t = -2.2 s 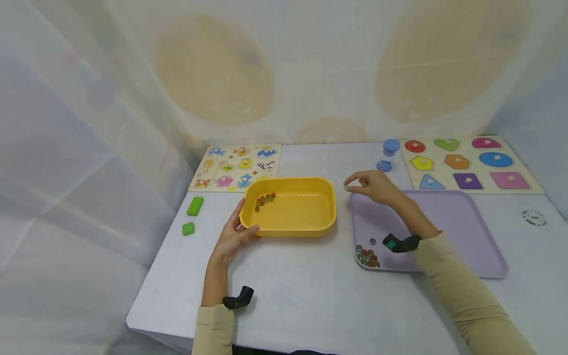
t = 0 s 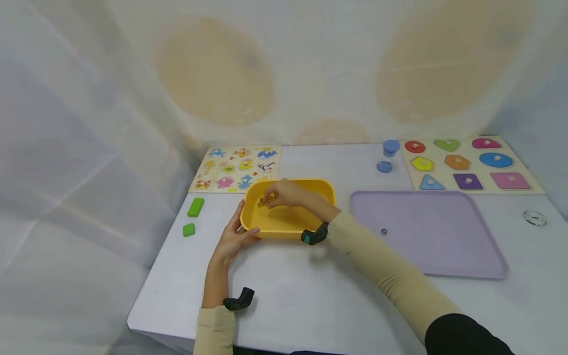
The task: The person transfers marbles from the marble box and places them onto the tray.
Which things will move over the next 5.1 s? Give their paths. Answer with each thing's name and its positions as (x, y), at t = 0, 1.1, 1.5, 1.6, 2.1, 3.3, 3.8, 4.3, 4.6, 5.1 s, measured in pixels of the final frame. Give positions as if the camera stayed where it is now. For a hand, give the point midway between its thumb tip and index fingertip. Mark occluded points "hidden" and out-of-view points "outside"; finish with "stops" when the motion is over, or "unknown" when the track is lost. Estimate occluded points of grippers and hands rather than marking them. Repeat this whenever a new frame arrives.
red glass marble: (261, 204) (360, 209) (399, 210) (399, 210) (399, 210) (399, 210) (399, 210) hidden hidden hidden
red glass marble: hidden hidden hidden hidden hidden (295, 194) (396, 205) (389, 211) (384, 215) (384, 215)
right hand: (268, 206) (397, 204) (324, 187) (307, 188) (280, 198) (297, 195) (396, 203) (360, 190) (298, 188) (275, 200)

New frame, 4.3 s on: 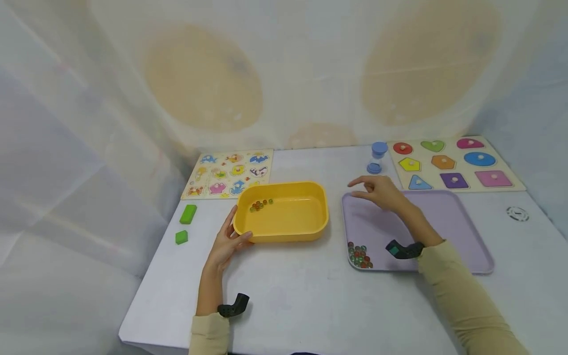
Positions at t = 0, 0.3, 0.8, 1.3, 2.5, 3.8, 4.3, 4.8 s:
green glass marble: hidden hidden hidden (271, 200) hidden (373, 233) hidden hidden
brown glass marble: hidden hidden hidden hidden hidden (274, 200) (352, 191) (397, 209)
right hand: (350, 191) (289, 190) (267, 204) (273, 200) (362, 197) (276, 201) (353, 192) (397, 209)

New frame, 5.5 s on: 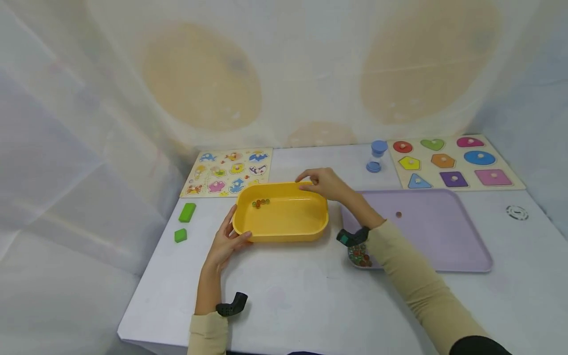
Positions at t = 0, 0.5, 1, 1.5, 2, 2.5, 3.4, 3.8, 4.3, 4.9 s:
green glass marble: (268, 201) (268, 202) (268, 203) (325, 190) (395, 208) (393, 212) (384, 230) stops
brown glass marble: hidden hidden hidden hidden hidden hidden hidden (264, 203) (331, 185) (354, 202)
right hand: (300, 186) (268, 200) (270, 204) (326, 192) (394, 209) (360, 191) (264, 201) (266, 203) (333, 188) (381, 206)

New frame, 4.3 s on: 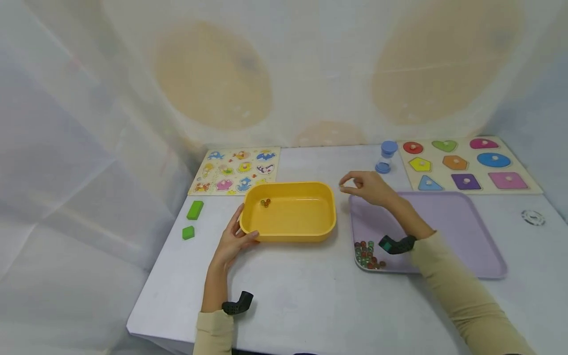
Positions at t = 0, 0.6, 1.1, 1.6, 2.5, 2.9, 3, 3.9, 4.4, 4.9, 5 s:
brown glass marble: (341, 187) (363, 205) (385, 222) (385, 222) (385, 222) hidden hidden hidden hidden hidden hidden
red glass marble: hidden (285, 200) (285, 200) (293, 200) (396, 211) (388, 209) (386, 208) (368, 203) stops
red glass marble: hidden (289, 198) (289, 198) (289, 198) (289, 198) (289, 198) (289, 198) (294, 199) (361, 191) (399, 210) (399, 210)
right hand: (340, 189) (390, 208) (305, 195) (294, 202) (394, 210) (346, 193) (327, 191) (295, 202) (360, 192) (400, 211) (399, 211)

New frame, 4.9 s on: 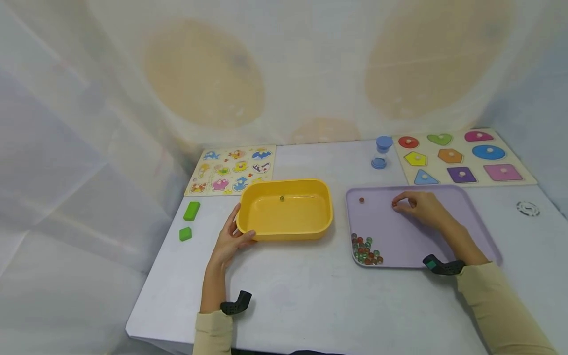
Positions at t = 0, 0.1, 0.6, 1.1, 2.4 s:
red glass marble: (394, 206) (394, 206) (382, 210) stops
green glass marble: (281, 198) (281, 198) (281, 198) (281, 198) (361, 185)
right hand: (395, 206) (395, 206) (344, 185) (283, 193) (361, 187)

